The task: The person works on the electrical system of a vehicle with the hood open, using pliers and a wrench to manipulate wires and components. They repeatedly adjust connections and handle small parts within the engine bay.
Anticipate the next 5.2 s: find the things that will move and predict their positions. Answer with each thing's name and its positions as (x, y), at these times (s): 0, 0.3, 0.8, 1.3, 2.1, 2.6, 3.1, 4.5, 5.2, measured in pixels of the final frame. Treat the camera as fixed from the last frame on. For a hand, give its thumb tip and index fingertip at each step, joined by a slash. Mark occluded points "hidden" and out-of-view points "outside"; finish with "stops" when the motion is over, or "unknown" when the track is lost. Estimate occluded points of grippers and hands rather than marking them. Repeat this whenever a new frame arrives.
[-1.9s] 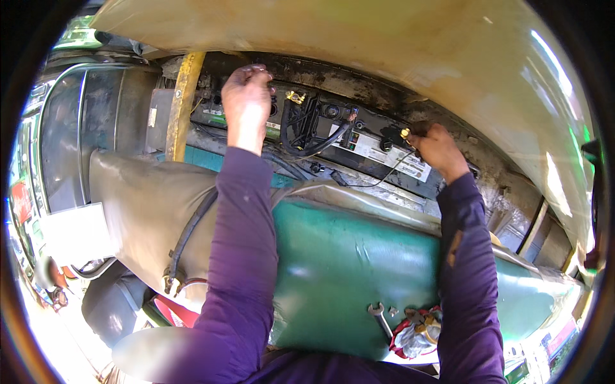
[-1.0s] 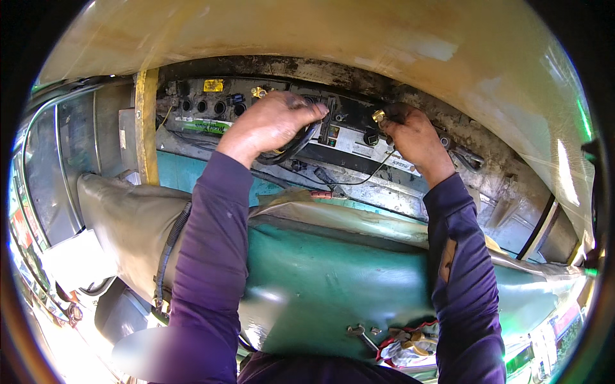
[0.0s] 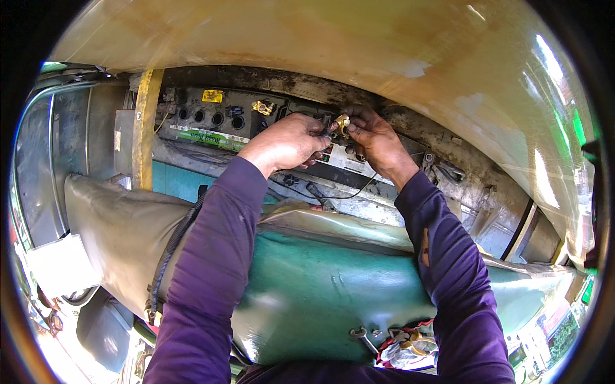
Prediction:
brass battery terminal clamp: (342, 125) (342, 125) (340, 131) (343, 129) (347, 120) (334, 120) (338, 111) (339, 121) (342, 111)
thick black battery cable with bare copper end: (326, 133) (320, 141) (310, 150) (307, 151) (309, 152) (308, 164) (311, 169) hidden (311, 152)
left hand: (330, 142)/(325, 146) (330, 134)/(325, 147) (328, 125)/(330, 141) (325, 131)/(325, 148) (329, 112)/(316, 106) (331, 105)/(308, 112) (327, 109)/(311, 108) (334, 112)/(313, 119) (332, 108)/(307, 123)
right hand: (346, 125)/(341, 111) (345, 125)/(341, 116) (348, 125)/(344, 124) (343, 138)/(349, 127) (354, 127)/(348, 120) (339, 127)/(343, 104) (341, 118)/(339, 105) (348, 124)/(340, 108) (352, 119)/(345, 104)

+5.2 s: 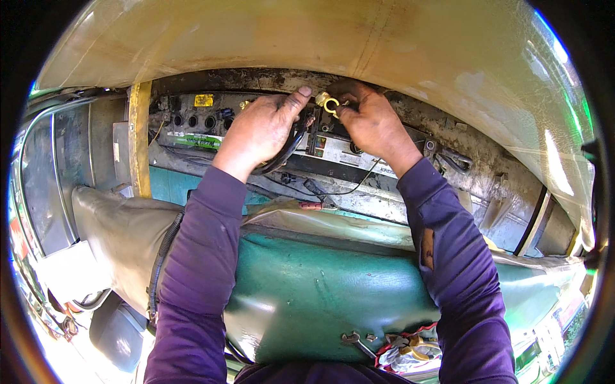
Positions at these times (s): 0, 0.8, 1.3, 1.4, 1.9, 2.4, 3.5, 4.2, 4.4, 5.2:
brass battery terminal clamp: (328, 103) (328, 108) (325, 112) (325, 112) (330, 112) (322, 117) (319, 107) (315, 101) (316, 101) (315, 106)
left hand: (313, 99)/(293, 119) (308, 125)/(312, 125) (310, 124)/(311, 127) (311, 124)/(311, 129) (311, 121)/(306, 136) (314, 126)/(310, 139) (319, 102)/(317, 110) (313, 98)/(313, 110) stops
right hand: (338, 110)/(331, 95) (334, 121)/(327, 101) (335, 117)/(333, 111) (334, 118)/(337, 110) (328, 121)/(334, 117) (318, 112)/(331, 115) (319, 119)/(319, 102) (310, 110)/(326, 114) (314, 111)/(331, 112) (313, 116)/(334, 107)

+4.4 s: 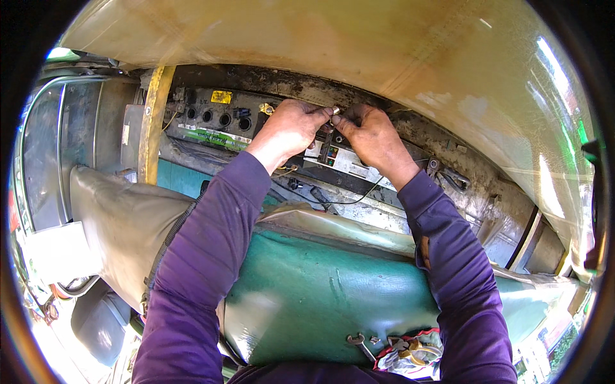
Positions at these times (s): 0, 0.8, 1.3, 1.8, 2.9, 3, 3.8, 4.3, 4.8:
brass battery terminal clamp: (335, 112) (334, 117) (333, 124) (335, 135) (335, 122) stops
thick black battery cable with bare copper end: hidden hidden (296, 151) (294, 152) (314, 141) (314, 140) (301, 148) (295, 157) (294, 156)
left hand: (336, 110)/(330, 122) (335, 109)/(330, 123) (324, 129)/(329, 132) (322, 132)/(320, 132) (329, 125)/(328, 131) (331, 123)/(329, 130) (328, 109)/(332, 118) (333, 106)/(334, 112) (334, 101)/(337, 107)
right hand: (334, 121)/(347, 124) (333, 126)/(351, 119) (340, 123)/(334, 114) (339, 131)/(339, 128) (338, 120)/(349, 127) (341, 116)/(350, 124) (340, 117)/(340, 116) (340, 128)/(340, 120) (338, 133)/(340, 123)

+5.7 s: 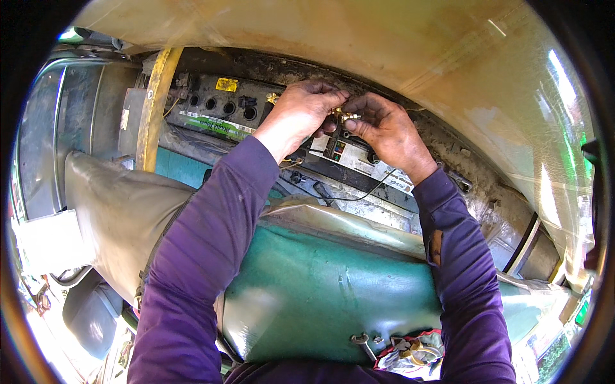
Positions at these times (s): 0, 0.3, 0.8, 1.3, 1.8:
brass battery terminal clamp: (343, 115) (343, 116) (342, 115) (341, 126) (331, 135)
left hand: (345, 93)/(346, 98) (335, 105)/(339, 107) (330, 125)/(330, 124) (338, 131)/(337, 115) (325, 150)/(307, 164)
right hand: (346, 124)/(347, 114) (346, 125)/(346, 114) (347, 119)/(347, 110) (339, 109)/(342, 131) (335, 116)/(335, 129)

